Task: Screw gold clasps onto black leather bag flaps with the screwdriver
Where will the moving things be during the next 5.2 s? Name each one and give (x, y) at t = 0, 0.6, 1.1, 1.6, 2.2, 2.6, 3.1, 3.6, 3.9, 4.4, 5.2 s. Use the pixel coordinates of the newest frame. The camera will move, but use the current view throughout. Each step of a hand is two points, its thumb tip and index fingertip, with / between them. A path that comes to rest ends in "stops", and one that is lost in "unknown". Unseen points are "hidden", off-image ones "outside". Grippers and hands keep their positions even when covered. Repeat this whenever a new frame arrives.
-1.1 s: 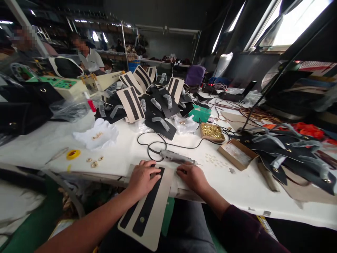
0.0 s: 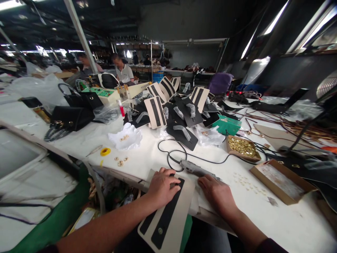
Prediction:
black leather bag flap with striped beige back and wrapped handle: (167, 211) (166, 217) (167, 213) (167, 214) (165, 216) (165, 214) (166, 217) stops
gray corded electric screwdriver: (199, 170) (199, 170) (199, 170) (199, 170) (199, 170) (199, 170) (194, 169) (195, 154) (199, 155) (190, 160) (186, 162)
right hand: (202, 182)/(200, 185) (193, 180)/(191, 185) (181, 183)/(178, 187) (181, 185)/(178, 187) (180, 186)/(183, 181) (179, 186)/(183, 184) (191, 174)/(192, 173) (198, 161)/(195, 160) (184, 157)/(187, 164) (173, 163)/(179, 171) (169, 170)/(179, 175)

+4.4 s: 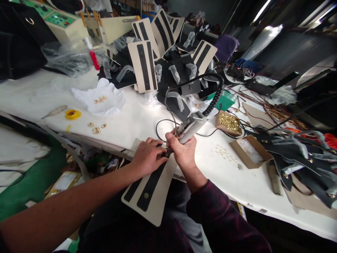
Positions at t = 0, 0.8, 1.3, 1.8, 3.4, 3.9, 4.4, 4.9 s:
black leather bag flap with striped beige back and wrapped handle: (150, 181) (150, 183) (150, 183) (152, 181) (173, 191) (190, 186) (178, 192) (178, 195)
gray corded electric screwdriver: (187, 131) (181, 133) (174, 129) (187, 137) (210, 153) stops
left hand: (166, 158)/(167, 153) (165, 157)/(167, 152) (166, 156)/(165, 152) (166, 158)/(168, 153) (164, 175)/(163, 164) unknown
right hand: (165, 133)/(171, 141) (159, 140)/(170, 146) (157, 145)/(165, 141) (183, 139)/(188, 135) (193, 178)/(189, 166) (190, 207)/(200, 203) (191, 204)/(199, 194) (198, 184)/(194, 177)

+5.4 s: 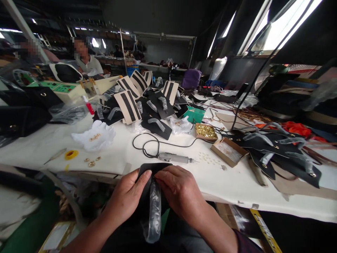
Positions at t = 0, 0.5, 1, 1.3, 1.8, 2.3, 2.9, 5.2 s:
black leather bag flap with striped beige back and wrapped handle: (153, 200) (153, 198) (156, 194) (154, 186) (152, 169) (141, 153) (138, 153) (225, 188)
left hand: (151, 171)/(153, 177) (150, 169)/(155, 171) (149, 167)/(153, 162) (146, 158)/(149, 154) (139, 150)/(149, 150) (138, 158)/(141, 154) (141, 165)/(142, 161) unknown
right hand: (159, 178)/(154, 180) (159, 178)/(157, 179) (157, 172)/(159, 175) (167, 165)/(173, 149) (164, 157)/(159, 163) (156, 169)/(157, 163) (151, 170)/(152, 186) (234, 184)/(219, 181)

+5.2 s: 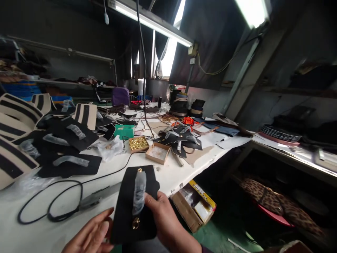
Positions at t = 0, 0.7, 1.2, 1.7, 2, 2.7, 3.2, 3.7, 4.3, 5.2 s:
black leather bag flap with striped beige back and wrapped handle: (136, 200) (174, 148) stops
black leather bag flap with striped beige back and wrapped handle: (70, 164) (70, 164) (63, 168) outside outside outside outside outside outside outside
right hand: (142, 191)/(138, 194) (108, 174)/(111, 173) (60, 164)/(63, 161) unknown

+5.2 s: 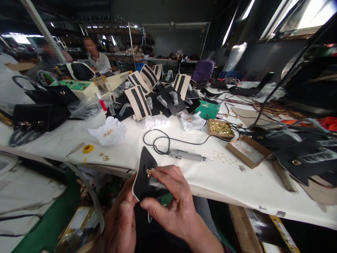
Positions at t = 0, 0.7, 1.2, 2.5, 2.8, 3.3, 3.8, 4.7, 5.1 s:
black leather bag flap with striped beige back and wrapped handle: (147, 181) (154, 214) (170, 203) (163, 207) (162, 206) (163, 206) (165, 206) (164, 201) (164, 205)
left hand: (130, 200)/(143, 178) (154, 184)/(160, 177) (168, 173)/(174, 165) (164, 178)/(168, 170) (164, 178)/(168, 170) (166, 179)/(167, 170) (166, 174)/(167, 172) stops
right hand: (143, 198)/(149, 173) (161, 180)/(157, 177) (174, 171)/(172, 170) (168, 175)/(171, 174) (168, 173)/(170, 175) (170, 174)/(173, 176) (170, 173)/(174, 176) (211, 167)/(210, 166) (227, 165)/(224, 165)

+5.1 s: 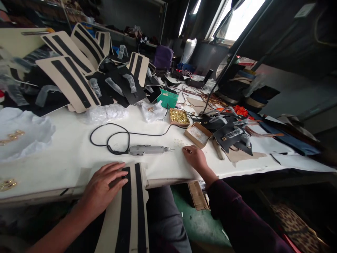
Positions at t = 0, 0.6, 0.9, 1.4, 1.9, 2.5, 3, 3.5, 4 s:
gray corded electric screwdriver: (148, 150) (148, 150) (148, 150) (148, 150) (148, 150) (148, 150) (148, 150) (143, 139) (135, 143)
right hand: (185, 150)/(183, 150) (184, 146)/(186, 149) (152, 165)/(152, 168) (128, 175)/(129, 177) (127, 174)/(128, 177) (128, 174)/(130, 174) (133, 165)/(133, 165) (143, 147)/(143, 142) (110, 153)/(122, 161)

